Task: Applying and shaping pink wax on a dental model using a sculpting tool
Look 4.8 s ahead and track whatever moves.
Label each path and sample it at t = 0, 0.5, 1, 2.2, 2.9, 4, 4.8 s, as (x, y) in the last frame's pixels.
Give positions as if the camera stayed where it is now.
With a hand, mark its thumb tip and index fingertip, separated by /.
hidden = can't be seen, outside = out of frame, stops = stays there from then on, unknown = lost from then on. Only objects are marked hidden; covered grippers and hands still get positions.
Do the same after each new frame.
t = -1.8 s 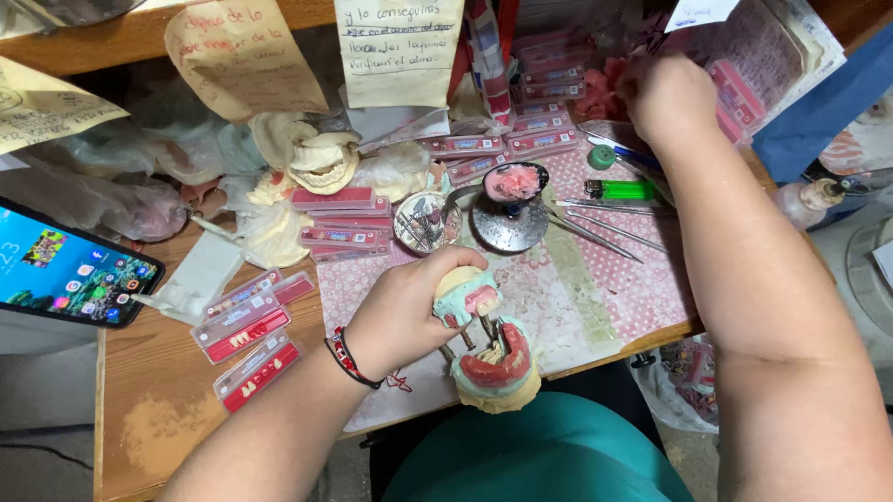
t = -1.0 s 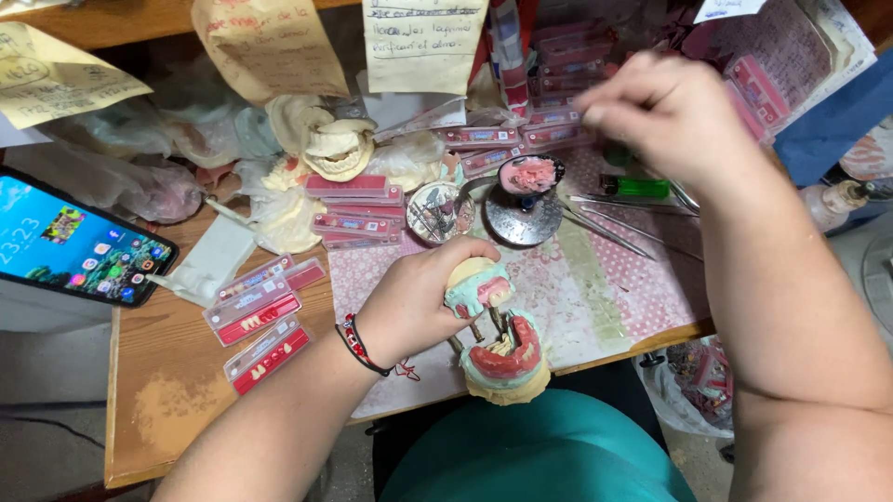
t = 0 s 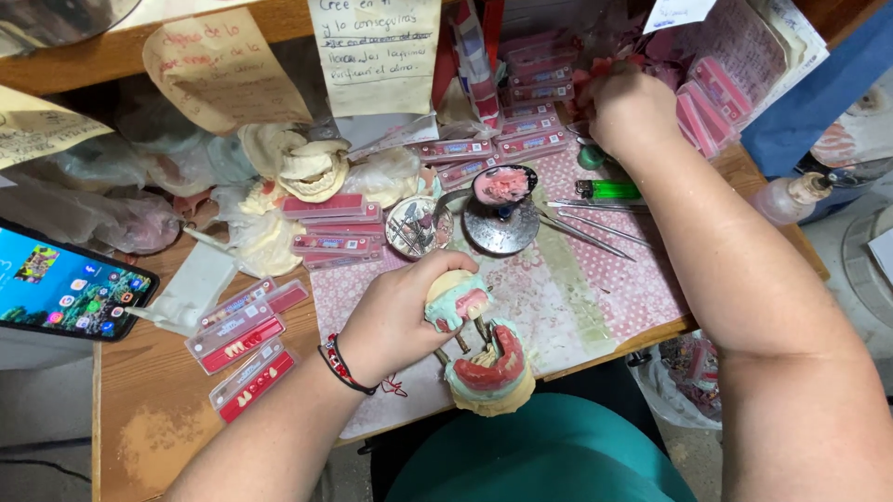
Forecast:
dental model on hinged articulator: (479, 342) (479, 343) (483, 342) (492, 331) stops
metal wax sculpting tool: (586, 238) (586, 238) (582, 234) (594, 235) (602, 228) stops
right hand: (601, 116)/(586, 104) (659, 84)/(679, 94) (597, 251)/(595, 246) (588, 221)/(568, 217) (588, 222)/(572, 211) (601, 218)/(573, 209) (603, 218)/(573, 208)

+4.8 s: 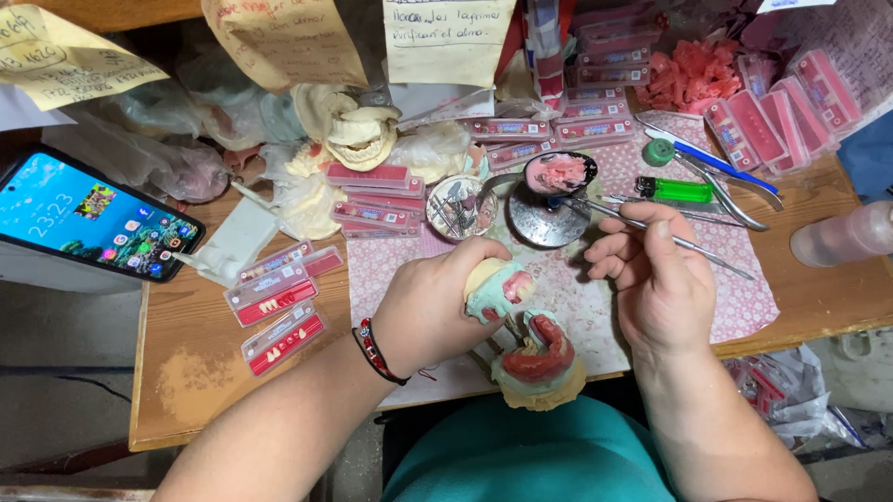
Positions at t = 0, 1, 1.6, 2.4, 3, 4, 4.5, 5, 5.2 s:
metal wax sculpting tool: (661, 237) (661, 240) (650, 220) stops
right hand: (662, 226)/(629, 210) (662, 229)/(626, 215) (652, 210)/(623, 194) (654, 210)/(624, 195) (670, 210)/(640, 194) (658, 214)/(630, 201) stops

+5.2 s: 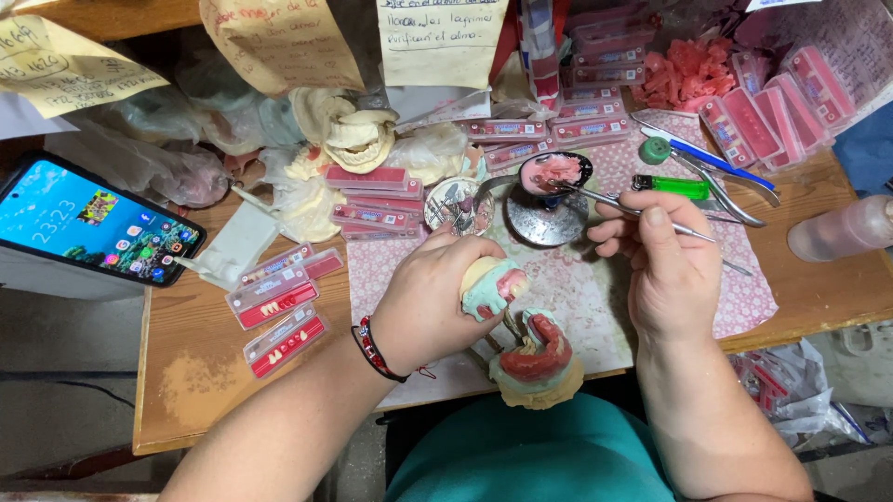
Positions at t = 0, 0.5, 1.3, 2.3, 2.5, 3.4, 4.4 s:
metal wax sculpting tool: (649, 219) (652, 221) (646, 274) (618, 350) (614, 358) (608, 369) (606, 372)
right hand: (652, 208)/(626, 199) (654, 210)/(626, 203) (669, 275)/(640, 267) (629, 372)/(612, 348) (620, 362)/(604, 356) (610, 384)/(592, 363) (611, 388)/(593, 366)

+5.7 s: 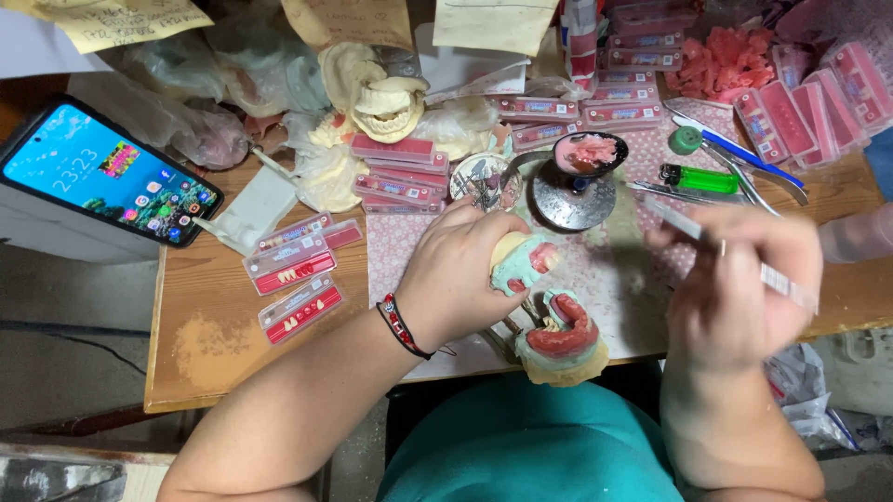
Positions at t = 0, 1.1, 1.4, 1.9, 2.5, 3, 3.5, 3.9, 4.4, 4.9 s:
dental model on hinged articulator: (548, 308) (524, 312) stops
metal wax sculpting tool: (726, 248) (648, 227) (639, 227) (645, 237) stops
left hand: (527, 286)/(521, 240) (500, 287)/(522, 240) (506, 288)/(519, 243) (461, 301)/(459, 249) (284, 319)/(284, 310) (289, 325)/(291, 322) (288, 325)/(287, 329) (272, 337)/(270, 331) (455, 318)/(457, 307) (506, 297)/(499, 292)
right hand: (732, 234)/(723, 234) (662, 239)/(658, 223) (654, 238)/(652, 222) (714, 230)/(726, 260) (595, 476)/(569, 434) (324, 411)/(340, 347) (324, 417)/(341, 348) (324, 445)/(308, 398) (601, 298)/(591, 292) (575, 276)/(567, 267)

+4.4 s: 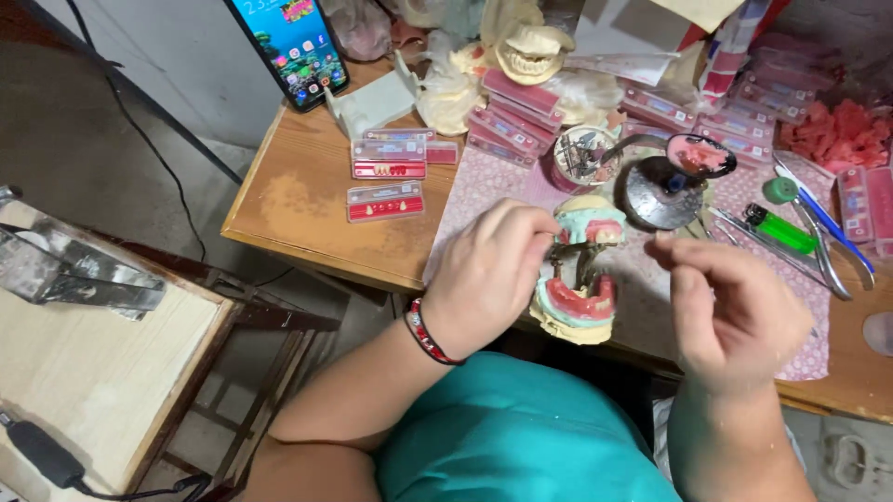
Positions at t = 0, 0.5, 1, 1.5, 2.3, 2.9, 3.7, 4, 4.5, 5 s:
left hand: (545, 238)/(548, 232) (602, 233)/(596, 227) (600, 240)/(594, 230) (608, 250)/(598, 225) (602, 253)/(607, 255) (594, 254)/(610, 247) (583, 257)/(600, 250) (587, 256)/(606, 248) (588, 255)/(603, 247) (596, 258)/(604, 251)
right hand: (682, 267)/(672, 261) (658, 248)/(650, 241) (643, 247)/(642, 232) (608, 263)/(630, 201) (609, 257)/(619, 228) (610, 257)/(620, 226) (608, 255)/(618, 226) stops

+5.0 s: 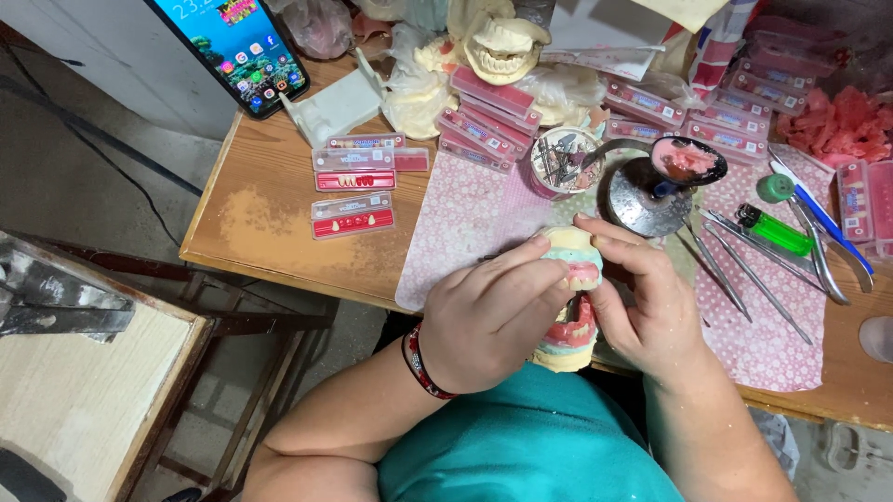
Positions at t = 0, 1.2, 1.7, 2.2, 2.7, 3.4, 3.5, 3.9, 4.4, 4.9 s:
small artificial tooth: hidden hidden hidden hidden hidden hidden hidden (567, 287) (559, 288) (558, 321)
left hand: (564, 294)/(573, 285) (564, 283)/(573, 288) (564, 287)/(572, 286) (567, 282)/(577, 274) (560, 285)/(568, 276) (567, 285)/(578, 280) (567, 285)/(580, 281) (555, 301)/(561, 261) (547, 379)/(554, 244) (556, 370)/(558, 271)
right hand: (581, 273)/(593, 242) (579, 275)/(594, 244) (580, 275)/(593, 245) (581, 275)/(592, 243) (582, 275)/(595, 244) (581, 275)/(595, 245) (581, 274)/(594, 245) (586, 282)/(591, 243) (569, 375)/(593, 245) (571, 382)/(596, 274)

